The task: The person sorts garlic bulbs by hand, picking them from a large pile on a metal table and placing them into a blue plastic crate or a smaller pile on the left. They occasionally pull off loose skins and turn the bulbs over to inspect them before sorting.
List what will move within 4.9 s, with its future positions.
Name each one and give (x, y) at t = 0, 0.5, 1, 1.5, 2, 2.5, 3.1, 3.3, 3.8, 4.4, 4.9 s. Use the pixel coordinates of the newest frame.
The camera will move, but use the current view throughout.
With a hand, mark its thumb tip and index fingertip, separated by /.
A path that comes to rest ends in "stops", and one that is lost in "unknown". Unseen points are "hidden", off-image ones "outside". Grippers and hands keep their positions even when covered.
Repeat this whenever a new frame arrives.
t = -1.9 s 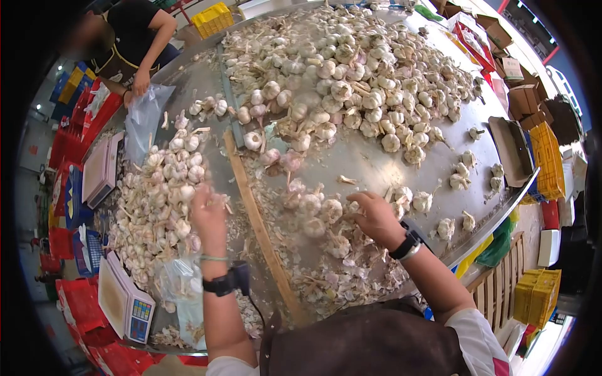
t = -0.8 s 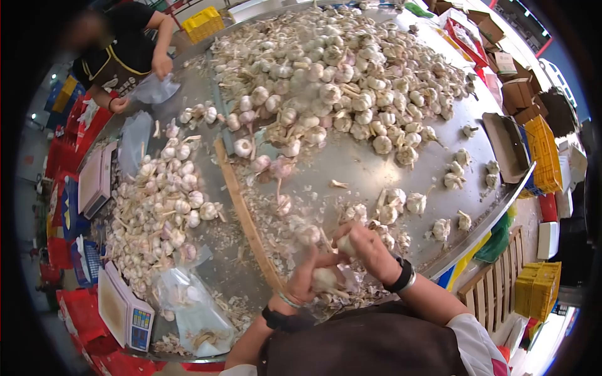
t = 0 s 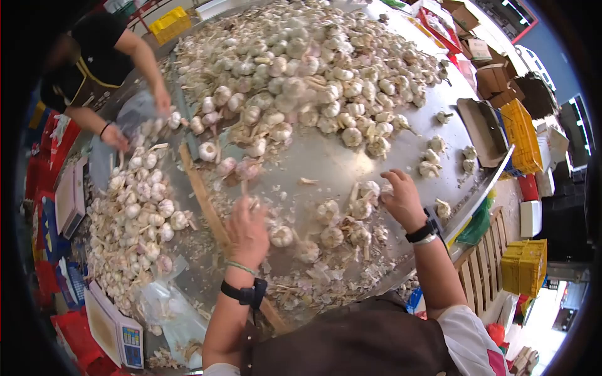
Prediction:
white garlic bulb with ragged skin: (388, 192) (393, 189) (388, 188) (406, 206) (419, 221) stops
handful of pinkish garlic bulbs: (252, 204) (245, 237) (286, 234) (248, 256) (283, 272) (299, 287) (294, 297) (301, 309) (237, 312) (134, 231) hidden
round white garlic bulb: hidden hidden hidden hidden hidden hidden hidden hidden hidden (294, 248) (285, 265)
white garlic bulb: (370, 191) (370, 191) (369, 191) (369, 191) (383, 189) hidden hidden hidden hidden hidden hidden
garlic bulb with loose skin: (327, 211) (327, 211) (327, 211) (327, 211) (327, 211) (319, 214) (348, 226) (344, 242) hidden hidden hidden
left hand: (259, 224)/(263, 208) (247, 229)/(246, 221) (284, 242)/(282, 224) (227, 241)/(239, 229) (259, 249)/(277, 244) (272, 268)/(312, 276) (273, 278)/(305, 285) (279, 290)/(316, 283) (218, 292)/(248, 276) (148, 245)/(140, 234) (149, 237)/(145, 225)
right hand: (387, 192)/(385, 175) (401, 188)/(392, 176) (409, 177)/(387, 172) (374, 199)/(360, 184) (389, 188)/(364, 181) (318, 225)/(315, 208) (366, 189)/(329, 202) (355, 209)/(325, 222) (294, 267)/(284, 249) (297, 254)/(291, 235) (290, 257)/(276, 246)

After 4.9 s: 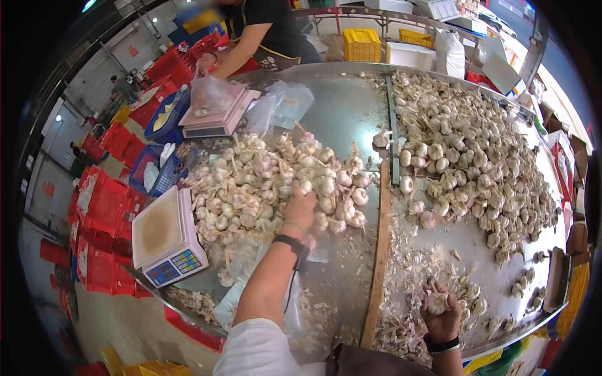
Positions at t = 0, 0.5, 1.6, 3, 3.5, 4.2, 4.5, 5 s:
round white garlic bulb: (436, 303) (376, 236) hidden hidden (412, 303) (444, 322) (460, 344) outside
left hand: (308, 209)/(312, 196) (308, 246)/(297, 233) (339, 158)/(331, 136) (266, 173)/(249, 166) (354, 200)/(346, 174) (315, 212)/(305, 192) (368, 288)/(367, 275) (421, 340)/(427, 329)
right hand: (448, 298)/(438, 286) (393, 237)/(379, 234) (410, 317)/(410, 306) (403, 310)/(400, 303) (415, 311)/(415, 290) (438, 331)/(442, 312) (445, 349)/(467, 334) outside

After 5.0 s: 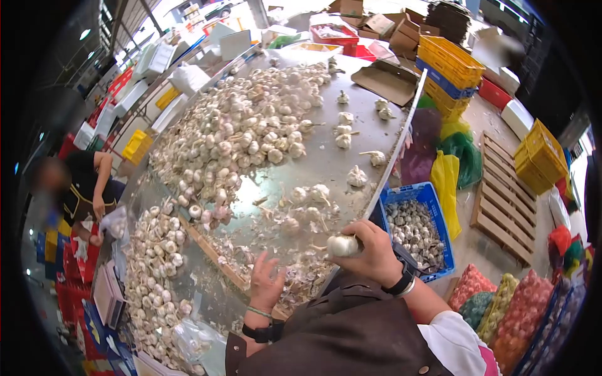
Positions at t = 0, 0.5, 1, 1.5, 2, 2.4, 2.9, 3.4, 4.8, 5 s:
white garlic bulb with ragged skin: (357, 177) (357, 177) (357, 177) (341, 187) hidden hidden hidden hidden hidden hidden
round white garlic bulb: (342, 245) (382, 228) hidden hidden hidden hidden hidden hidden hidden hidden
handful of white garlic bulbs: hidden hidden (303, 228) (303, 228) (286, 220) (326, 226) (327, 216) (320, 229) (342, 235) (345, 237)
white garlic bulb with stem: (343, 141) (343, 141) (343, 141) (343, 141) (341, 146) (341, 170) stops
pale garlic bulb: hidden hidden hidden hidden hidden hidden hidden hidden (290, 147) (311, 178)
left hand: (282, 271)/(276, 261) (294, 267)/(289, 258) (319, 225)/(306, 203) (309, 213)/(300, 202) (309, 176)/(306, 174) (322, 155)/(332, 161) (319, 145)/(321, 147) (312, 155)/(313, 154) (288, 192)/(306, 180) (290, 192)/(308, 181)
right hand: (333, 255)/(345, 232) (377, 237)/(390, 220) (408, 179)/(411, 163) (351, 163)/(344, 157) (344, 138)/(336, 133) (344, 129)/(331, 122) (328, 119)/(316, 119) (300, 114)/(295, 100) (291, 147)/(285, 146) (283, 148)/(274, 146)

